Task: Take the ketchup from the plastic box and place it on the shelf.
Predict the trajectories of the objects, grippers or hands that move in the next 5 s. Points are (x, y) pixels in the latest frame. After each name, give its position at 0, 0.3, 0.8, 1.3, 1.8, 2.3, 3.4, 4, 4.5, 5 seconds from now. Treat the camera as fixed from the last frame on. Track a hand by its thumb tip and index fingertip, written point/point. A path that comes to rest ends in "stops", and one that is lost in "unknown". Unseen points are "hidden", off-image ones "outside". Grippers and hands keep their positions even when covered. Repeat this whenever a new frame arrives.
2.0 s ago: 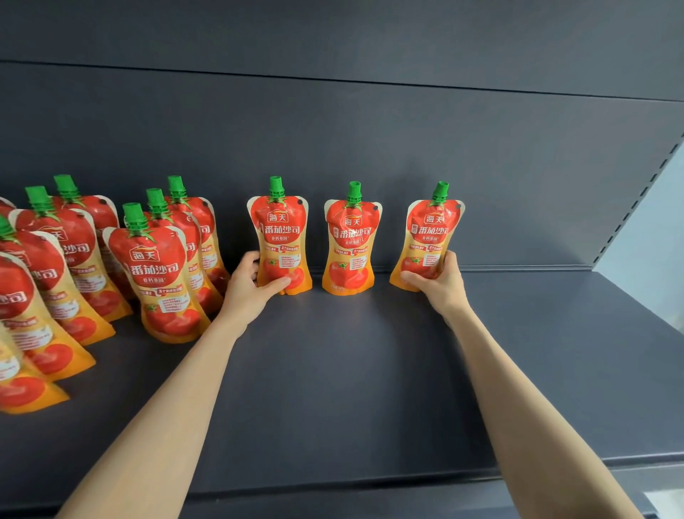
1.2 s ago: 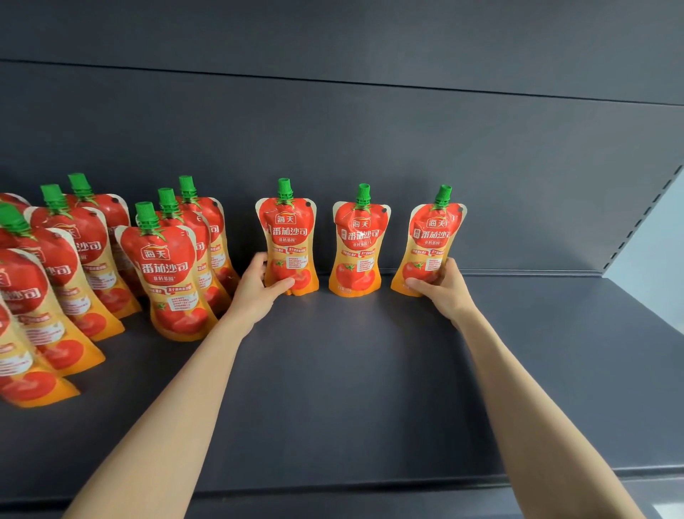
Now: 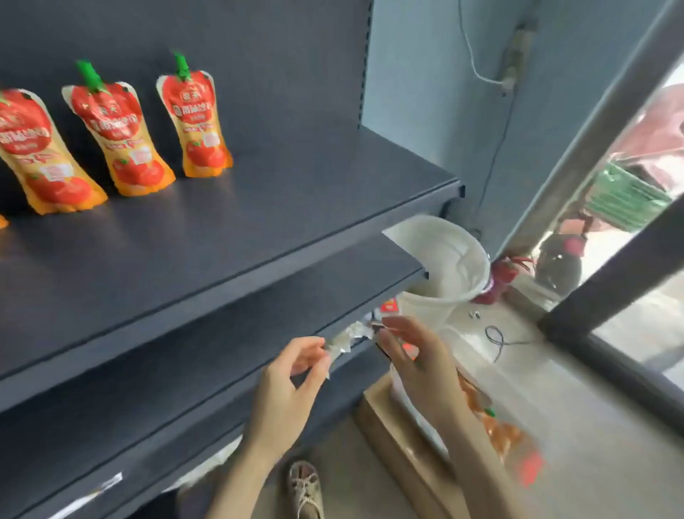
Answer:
red ketchup pouch with green cap: hidden (432, 396) (432, 396) (432, 396) (432, 396) (443, 406) (444, 433) outside outside outside
red ketchup pouch with green cap: hidden hidden (464, 433) (464, 433) (465, 425) (468, 408) (493, 410) (215, 413) outside outside
left hand: (326, 361)/(330, 348) (422, 434)/(428, 423) (502, 417)/(501, 411) (466, 413)/(453, 409) (453, 408)/(439, 405) (439, 388)/(431, 396) (441, 446)/(419, 456) outside/(73, 510) outside outside
right hand: (378, 334)/(376, 325) (481, 418)/(478, 408) (549, 396)/(543, 395) (491, 408)/(488, 410) (464, 430)/(473, 430) (465, 403)/(465, 406) (479, 398)/(473, 393) (192, 405)/(184, 385) outside outside

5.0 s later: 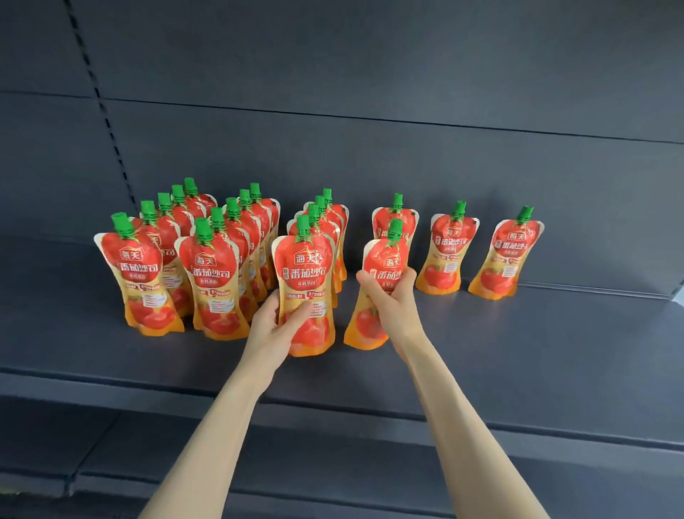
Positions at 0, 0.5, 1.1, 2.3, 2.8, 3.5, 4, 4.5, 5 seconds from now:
red ketchup pouch with green cap: (306, 292) (302, 283) (306, 278) (298, 257) stops
red ketchup pouch with green cap: (379, 291) (371, 287) (370, 288) (321, 302) (300, 300) (298, 298) (293, 297) stops
left hand: (314, 300)/(308, 281) (305, 306)/(296, 283) (306, 299)/(300, 284) (269, 327)/(270, 317) (231, 320)/(193, 291) (234, 312)/(199, 296) (230, 313)/(203, 295) (231, 313)/(203, 296) (228, 298)/(197, 279)
right hand: (361, 272)/(381, 264) (360, 312)/(377, 290) (363, 314)/(382, 298) (318, 327)/(336, 313) (301, 326)/(322, 309) (301, 323)/(321, 304) (298, 323)/(317, 301) stops

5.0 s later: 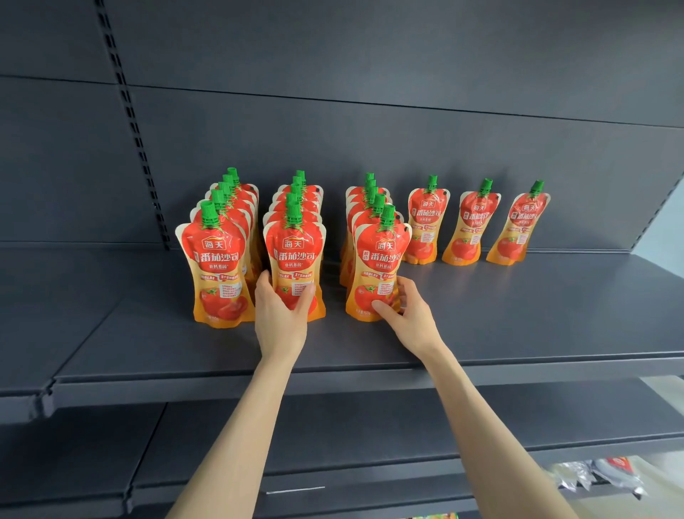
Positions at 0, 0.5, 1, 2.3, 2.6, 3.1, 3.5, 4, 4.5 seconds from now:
left hand: (311, 279)/(269, 265) (313, 275)/(276, 260) (315, 276)/(279, 263) (499, 415)/(490, 381) outside outside outside outside outside
right hand: (372, 297)/(388, 276) (371, 298)/(385, 279) (371, 298)/(385, 278) (555, 413)/(548, 390) outside outside outside outside outside

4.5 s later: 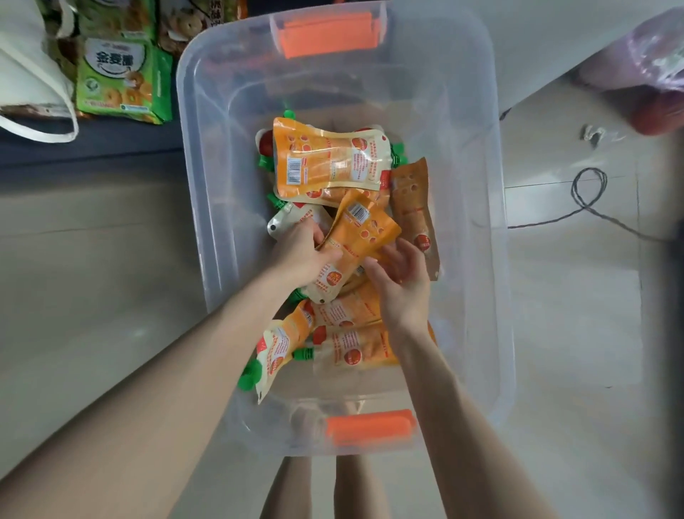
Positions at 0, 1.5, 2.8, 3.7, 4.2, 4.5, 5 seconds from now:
red ketchup pouch with green cap: (349, 245) (380, 231) hidden hidden hidden hidden hidden
left hand: (342, 248)/(323, 238) (320, 152)/(270, 163) unknown
right hand: (365, 255)/(392, 238) (372, 221)/(376, 221) unknown

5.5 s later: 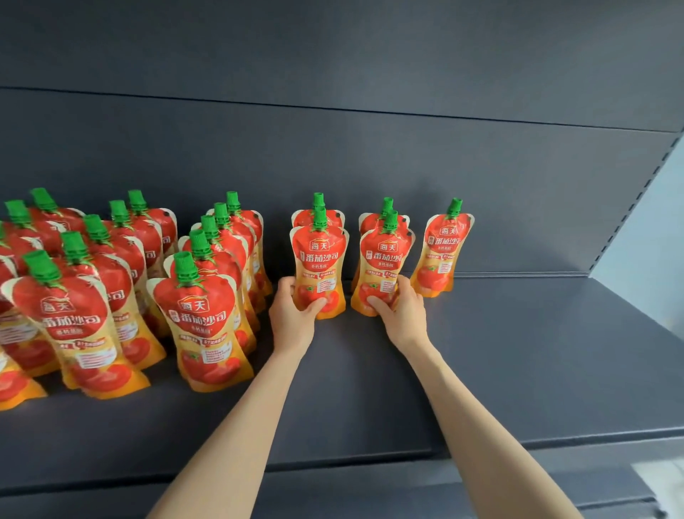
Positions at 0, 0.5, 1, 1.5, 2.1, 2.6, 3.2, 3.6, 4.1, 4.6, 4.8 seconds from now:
red ketchup pouch with green cap: (382, 271) (379, 268) (378, 258) stops
left hand: (327, 294)/(305, 282) (322, 297)/(296, 277) (402, 366)/(403, 344) outside outside outside outside outside outside outside outside
right hand: (370, 294)/(388, 278) (369, 295)/(394, 280) (465, 371)/(464, 358) outside outside outside outside outside outside outside outside

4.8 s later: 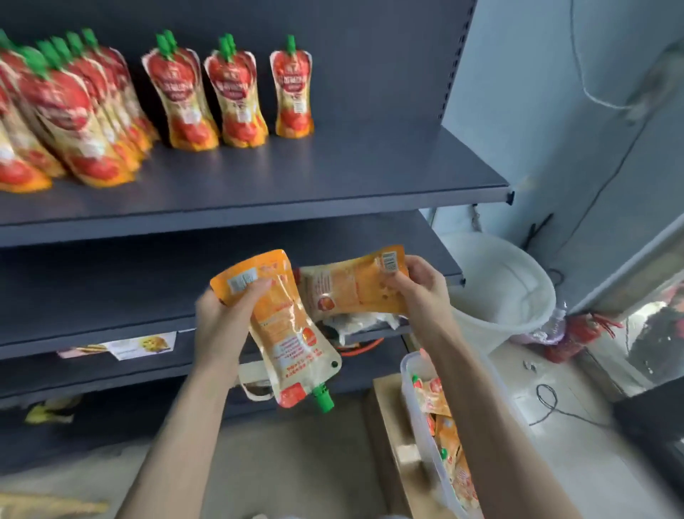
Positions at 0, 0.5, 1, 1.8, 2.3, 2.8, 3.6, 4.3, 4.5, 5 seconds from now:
red ketchup pouch with green cap: (280, 327) (162, 221) (160, 151) (192, 131) (185, 154) (177, 147) (164, 122) (184, 121) stops
red ketchup pouch with green cap: (355, 285) (229, 197) (241, 155) (254, 130) (236, 121) (230, 133) (239, 119) (243, 119) stops
left hand: (272, 278)/(263, 279) (138, 158)/(158, 165) (138, 94)/(145, 105) (172, 132)/(161, 132) (186, 156)/(198, 145) (149, 123)/(185, 133) (175, 107)/(157, 103) (190, 143)/(167, 125) stops
right hand: (381, 271)/(381, 263) (228, 222)/(242, 204) (227, 158)/(236, 152) (237, 128)/(244, 123) (219, 126)/(228, 117) (239, 101)/(217, 121) (216, 110)/(239, 106) (229, 138)/(250, 128) (237, 140)/(258, 123) (235, 137)/(260, 121)

